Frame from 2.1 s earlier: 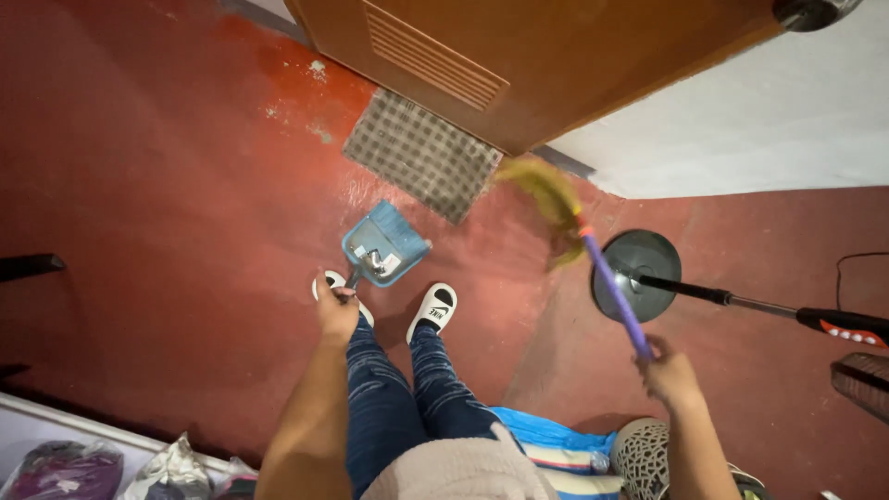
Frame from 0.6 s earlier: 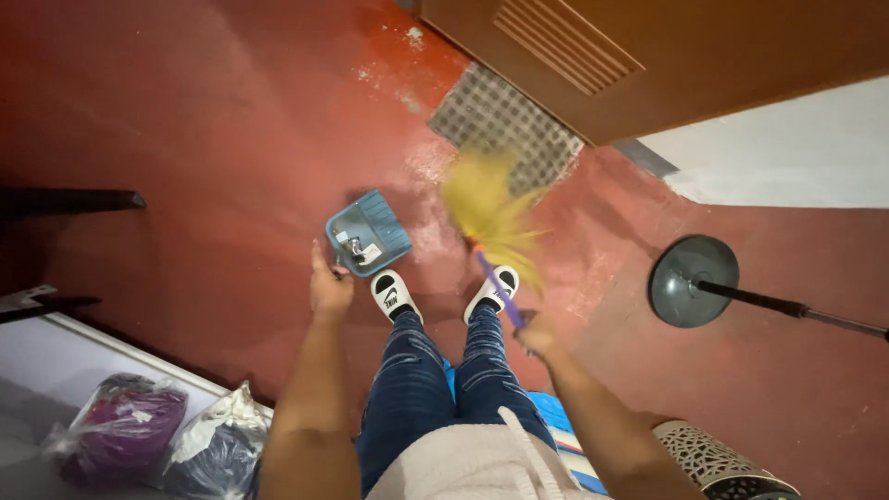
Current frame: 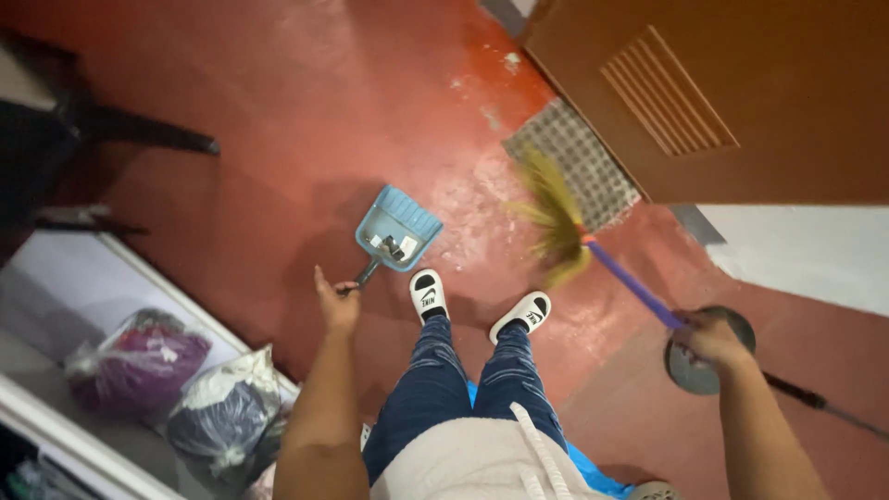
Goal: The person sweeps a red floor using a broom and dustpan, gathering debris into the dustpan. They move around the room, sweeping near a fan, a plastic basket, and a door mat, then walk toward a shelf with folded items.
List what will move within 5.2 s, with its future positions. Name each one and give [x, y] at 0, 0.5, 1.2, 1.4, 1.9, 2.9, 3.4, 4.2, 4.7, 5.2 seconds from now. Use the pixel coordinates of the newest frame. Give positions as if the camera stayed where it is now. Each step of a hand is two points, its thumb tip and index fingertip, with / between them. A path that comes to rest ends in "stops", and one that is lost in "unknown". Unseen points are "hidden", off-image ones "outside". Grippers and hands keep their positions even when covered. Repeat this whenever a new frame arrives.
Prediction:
yellow broom with purple handle: [589, 242] [531, 241] [385, 57] outside [368, 180] [241, 124] [341, 373] [304, 212] [365, 390] [280, 242]
blue dustpan with black handle: [397, 231] [328, 258] [309, 252] [307, 249] [337, 260] [331, 352] [342, 383] [363, 407] [366, 413] [365, 416]
left hand: [354, 288]/[316, 266] [312, 319]/[266, 312] [316, 331]/[275, 348] [328, 334]/[299, 351] [359, 321]/[355, 317] [379, 420]/[345, 449] [380, 423]/[346, 448] [413, 449]/[386, 480] [402, 447]/[379, 478] [414, 452]/[390, 483]
right hand: [669, 334]/[671, 317] [535, 302]/[542, 299] [541, 126]/[543, 114] [531, 57]/[526, 40] [474, 187]/[458, 174] [354, 154]/[353, 149] [436, 314]/[421, 304] [391, 224]/[391, 214] [440, 317]/[425, 307] [389, 242]/[376, 230]

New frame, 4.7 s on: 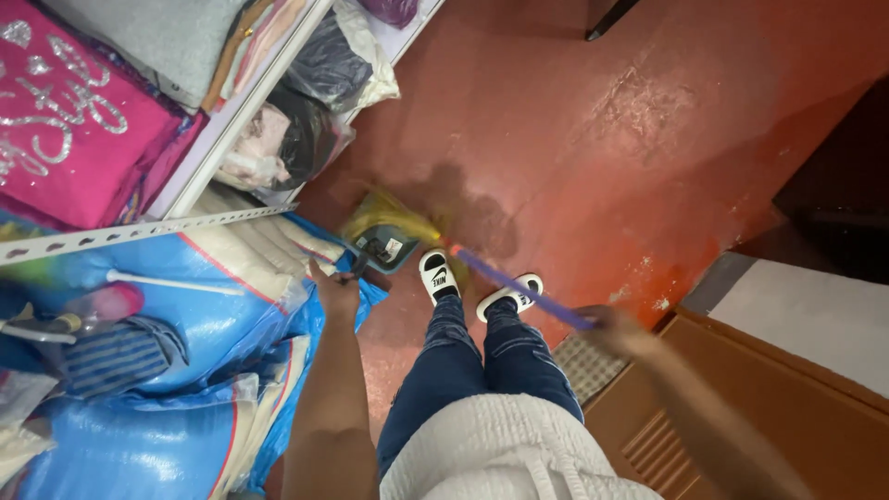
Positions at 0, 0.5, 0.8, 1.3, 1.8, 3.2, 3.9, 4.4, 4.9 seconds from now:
yellow broom with purple handle: [456, 250] [583, 145] [463, 232] [583, 149] [666, 225] [558, 15] [448, 167] [551, 52] [500, 141]
blue dustpan with black handle: [382, 235] [381, 234] [381, 232] [385, 217] [425, 155] [430, 150] [418, 169] [366, 216] [325, 217]
left hand: [352, 280]/[310, 258] [352, 294]/[309, 272] [350, 299]/[309, 276] [344, 277]/[312, 260] [387, 242]/[351, 227] [423, 221]/[385, 221] [428, 227]/[390, 231] [351, 271]/[311, 261] [292, 241]/[250, 231]
right hand: [582, 332]/[573, 310] [594, 254]/[598, 239] [535, 301]/[534, 286] [705, 291]/[700, 289] [656, 250]/[660, 249] [751, 78]/[753, 76] [603, 195]/[603, 190] [690, 134]/[699, 135] [510, 201]/[510, 194]

